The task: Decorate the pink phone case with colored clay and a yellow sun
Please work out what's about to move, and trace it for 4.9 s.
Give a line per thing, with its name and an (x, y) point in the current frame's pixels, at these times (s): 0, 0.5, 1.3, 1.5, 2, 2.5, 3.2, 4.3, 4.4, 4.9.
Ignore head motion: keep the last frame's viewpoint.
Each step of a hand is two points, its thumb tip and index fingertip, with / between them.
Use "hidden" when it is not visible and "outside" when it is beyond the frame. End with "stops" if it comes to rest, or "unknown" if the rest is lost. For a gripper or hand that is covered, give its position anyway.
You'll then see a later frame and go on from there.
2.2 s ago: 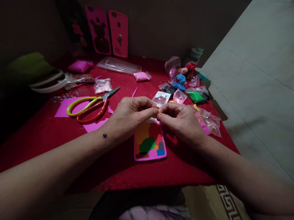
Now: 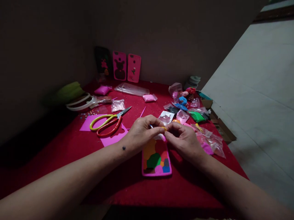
right hand: (163, 133)/(164, 135) (163, 132)/(163, 136) (163, 129)/(164, 133) (162, 129)/(164, 134) (163, 127)/(167, 131) (162, 128)/(165, 132) (161, 131)/(165, 134) stops

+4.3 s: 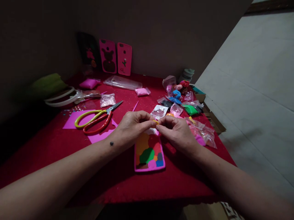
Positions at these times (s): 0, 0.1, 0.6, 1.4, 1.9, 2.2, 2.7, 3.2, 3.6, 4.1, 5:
yellow clay disc: (157, 123) (155, 122) (156, 123) (154, 122) (155, 123) (156, 123) (155, 124) (155, 123) (155, 125) (156, 124) (148, 125)
left hand: (157, 123)/(156, 124) (158, 124)/(157, 124) (160, 123)/(158, 123) (158, 122)/(157, 123) (156, 123)/(156, 124) (158, 124)/(158, 126) (157, 121)/(156, 125) (158, 118)/(156, 123) (157, 122)/(156, 126) (156, 121)/(156, 123) (138, 111)/(141, 110)
right hand: (156, 126)/(157, 130) (156, 126)/(158, 130) (156, 126)/(157, 130) (156, 126)/(155, 128) (155, 125)/(160, 130) (155, 125)/(160, 130) (157, 124)/(161, 129) (156, 125)/(161, 130) (156, 126)/(160, 131) (157, 126)/(161, 129) (149, 123)/(149, 121)

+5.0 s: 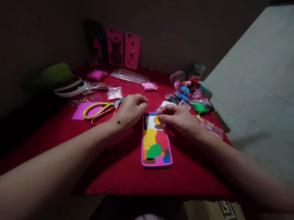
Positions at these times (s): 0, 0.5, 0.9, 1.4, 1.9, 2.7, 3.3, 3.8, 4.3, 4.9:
left hand: (146, 106)/(149, 105) (145, 106)/(149, 106) (145, 106)/(149, 106) (146, 106)/(149, 107) (145, 106)/(149, 107) (146, 110)/(150, 111) (146, 109)/(149, 110) (146, 108)/(149, 110) stops
right hand: (157, 118)/(157, 117) (156, 120)/(157, 119) (155, 119)/(156, 119) (156, 119)/(155, 119) (156, 119)/(155, 120) (163, 114)/(158, 115) (156, 132)/(153, 126) (162, 131)/(156, 120) (159, 136)/(155, 120) (163, 131)/(158, 120)

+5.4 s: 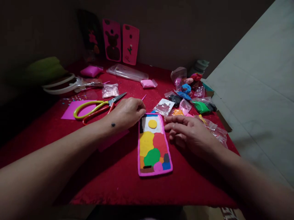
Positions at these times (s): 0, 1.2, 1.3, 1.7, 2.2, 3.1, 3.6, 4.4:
yellow clay disc: (153, 124) (151, 124) (151, 123) (157, 123) (160, 127) (161, 137) (161, 140) (162, 137)
pink phone case covered in colored clay: (153, 144) (147, 146) (148, 145) (155, 144) (165, 150) (173, 163) (174, 161) (174, 157)
left hand: (144, 110)/(145, 113) (145, 107)/(141, 115) (145, 105)/(140, 115) (154, 103)/(149, 114) (164, 122)/(165, 111) (133, 98)/(132, 101) (138, 103)/(141, 107) (139, 95)/(143, 92)
right hand: (167, 127)/(164, 122) (160, 116)/(155, 113) (162, 116)/(155, 113) (168, 113)/(160, 110) (166, 115)/(162, 112) (162, 122)/(165, 123) (167, 121)/(169, 128) (167, 119)/(168, 125)

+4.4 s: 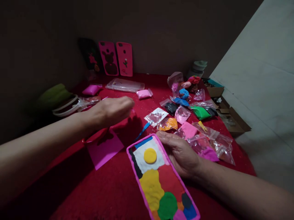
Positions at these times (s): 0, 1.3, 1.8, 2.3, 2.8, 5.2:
thin pink sculpting tool: (133, 112) hidden (137, 135) (138, 136) (134, 135) (137, 140)
right hand: (155, 137)/(157, 141) (158, 135)/(160, 141) (160, 132)/(161, 140) (159, 136)/(162, 142) stops

